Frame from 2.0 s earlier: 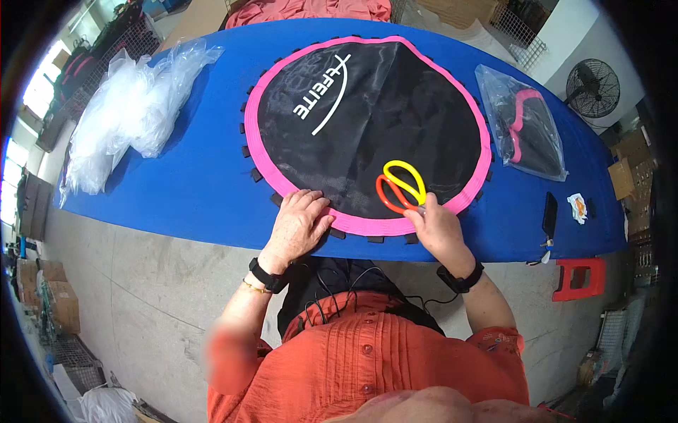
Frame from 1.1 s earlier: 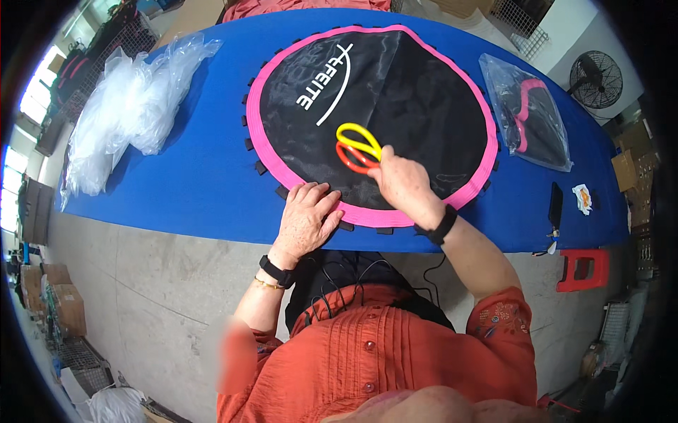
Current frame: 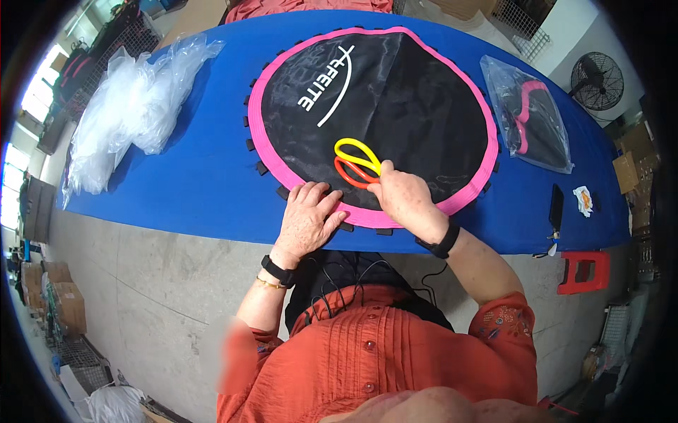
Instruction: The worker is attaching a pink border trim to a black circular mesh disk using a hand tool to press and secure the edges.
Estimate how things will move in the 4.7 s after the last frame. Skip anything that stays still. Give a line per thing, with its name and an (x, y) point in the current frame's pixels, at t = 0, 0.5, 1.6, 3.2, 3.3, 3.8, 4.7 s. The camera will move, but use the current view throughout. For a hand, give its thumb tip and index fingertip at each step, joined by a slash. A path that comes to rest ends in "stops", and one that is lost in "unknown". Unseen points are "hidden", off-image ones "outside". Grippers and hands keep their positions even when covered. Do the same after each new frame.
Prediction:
scissors with red and yellow handles: (362, 167) (358, 166) hidden (361, 164) (359, 170) (371, 152) (368, 161)

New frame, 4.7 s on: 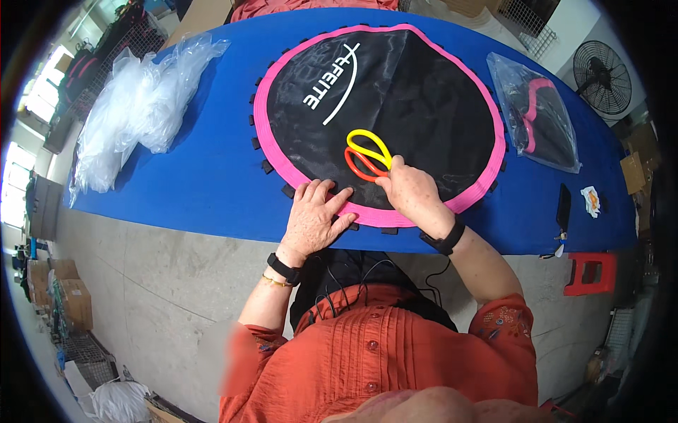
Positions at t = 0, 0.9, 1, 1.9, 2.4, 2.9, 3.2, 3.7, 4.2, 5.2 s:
scissors with red and yellow handles: (373, 160) (371, 165) (371, 165) (377, 146) (380, 142) (382, 135) (382, 139) (385, 135) (387, 137) (380, 132)
right hand: (376, 182)/(396, 174) (379, 185)/(394, 176) (379, 183)/(395, 175) (383, 165)/(399, 158) (384, 163)/(401, 156) (386, 155)/(402, 149) (387, 159)/(404, 154) (389, 154)/(405, 149) (392, 152)/(407, 149) (384, 152)/(401, 148)

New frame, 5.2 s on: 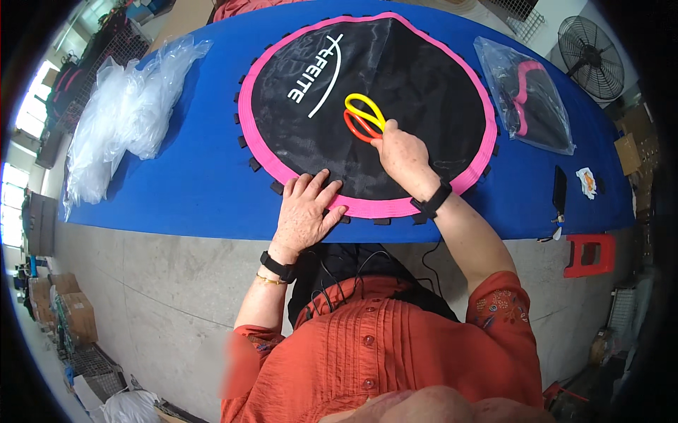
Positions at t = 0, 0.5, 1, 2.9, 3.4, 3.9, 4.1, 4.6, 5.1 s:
scissors with red and yellow handles: (369, 122) (366, 129) (353, 150) (431, 162) (419, 169) (430, 161) (427, 163) (428, 158) (429, 153)
right hand: (374, 142)/(391, 137) (371, 151)/(387, 145) (361, 170)/(379, 162) (431, 184)/(448, 182) (423, 190)/(442, 186) (430, 184)/(448, 181) (429, 183)/(447, 180) unknown

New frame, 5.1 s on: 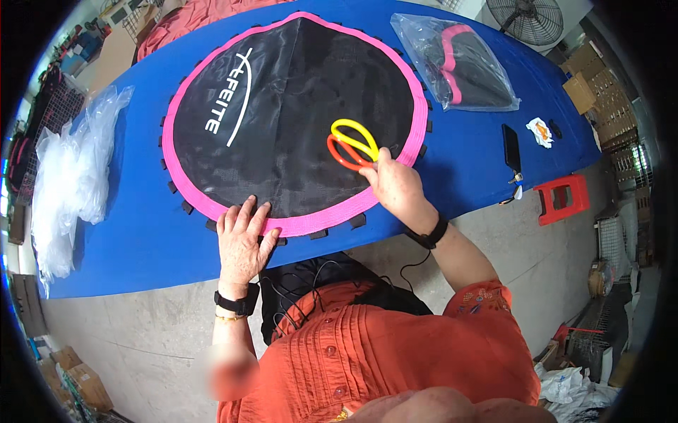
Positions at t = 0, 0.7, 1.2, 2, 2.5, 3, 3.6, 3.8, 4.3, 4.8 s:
scissors with red and yellow handles: (357, 149) (350, 166) (368, 152) (368, 151) (374, 148) (374, 148) (369, 149) (371, 150) (371, 149) (378, 159)
right hand: (362, 174)/(380, 165) (358, 185)/(377, 176) (367, 173)/(386, 167) (367, 171)/(387, 167) (372, 168)/(390, 164) (371, 169)/(388, 164) (369, 169)/(386, 166) (371, 170)/(388, 167) (370, 170)/(388, 167) (380, 180)/(397, 176)

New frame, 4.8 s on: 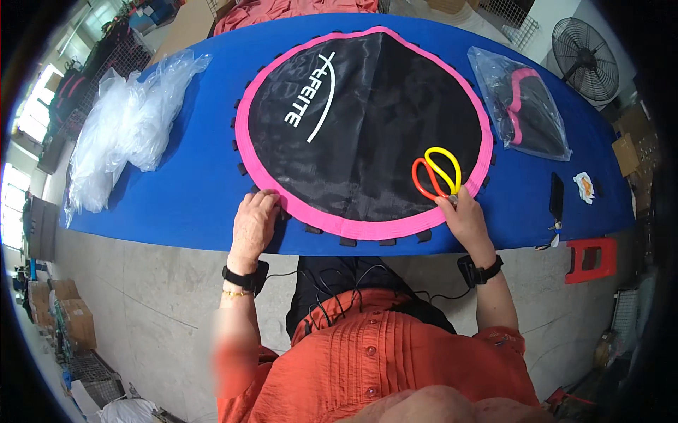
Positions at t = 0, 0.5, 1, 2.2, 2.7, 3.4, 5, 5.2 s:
scissors with red and yellow handles: (440, 180) (432, 174) (382, 152) (302, 191) (279, 191) (305, 201) (276, 185) (280, 189)
left hand: (276, 209)/(278, 197) (306, 237)/(304, 223) (343, 234)/(339, 206) (324, 192)/(322, 181) (279, 206)/(278, 190) (289, 208)/(293, 194) (262, 197)/(264, 186) (265, 200)/(268, 187)
right hand: (438, 199)/(453, 200) (434, 194)/(449, 191) (390, 172)/(405, 163) (333, 216)/(338, 204) (440, 200)/(448, 183) (449, 201)/(452, 186) stops

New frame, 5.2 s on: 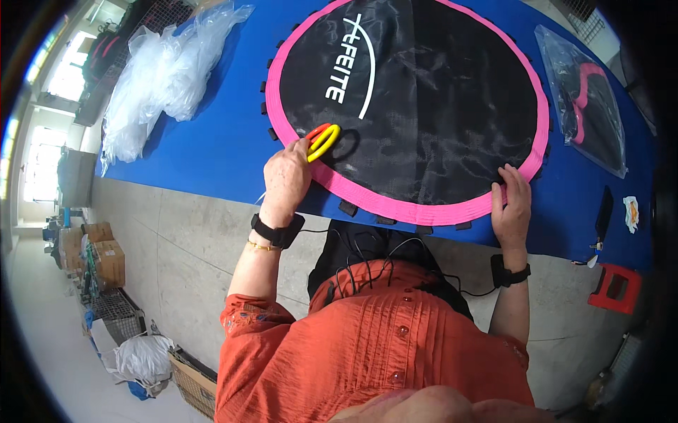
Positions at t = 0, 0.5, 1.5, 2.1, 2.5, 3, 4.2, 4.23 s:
scissors with red and yellow handles: (318, 145) (327, 159) (361, 151) (384, 171) (373, 158) (407, 180) (399, 196) (403, 200)
left hand: (301, 155)/(305, 142) (306, 167)/(315, 152) (340, 158)/(345, 147) (360, 174)/(369, 160) (355, 167)/(364, 153) (382, 189)/(396, 169) (376, 201)/(392, 183) (378, 204)/(394, 186)

